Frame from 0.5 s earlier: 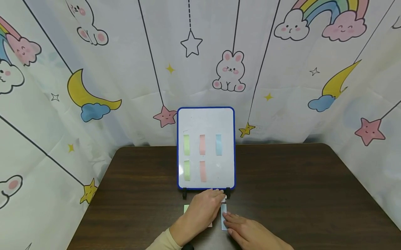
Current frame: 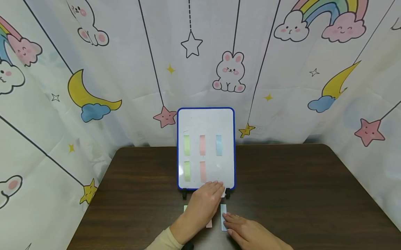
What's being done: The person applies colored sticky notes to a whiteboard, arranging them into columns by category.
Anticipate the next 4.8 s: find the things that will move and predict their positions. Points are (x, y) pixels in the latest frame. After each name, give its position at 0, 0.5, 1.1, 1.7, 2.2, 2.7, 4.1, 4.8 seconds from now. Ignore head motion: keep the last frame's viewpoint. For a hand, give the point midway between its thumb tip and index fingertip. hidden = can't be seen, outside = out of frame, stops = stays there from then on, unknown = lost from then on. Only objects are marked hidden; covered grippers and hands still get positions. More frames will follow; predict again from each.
light blue sticky note: (223, 193) (221, 181) (220, 174) stops
left hand: (224, 192) (221, 180) (219, 171) (220, 167) (220, 169) stops
right hand: (225, 228) (225, 228) (225, 228) (225, 227) (226, 227) (225, 227) (230, 202) (230, 184)

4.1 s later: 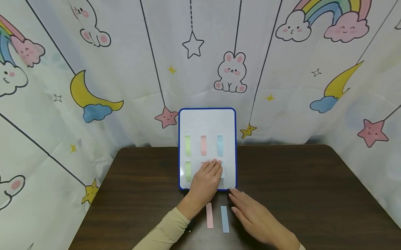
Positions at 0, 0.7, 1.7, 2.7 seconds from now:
right hand: (232, 203) (232, 185) (231, 185) unknown

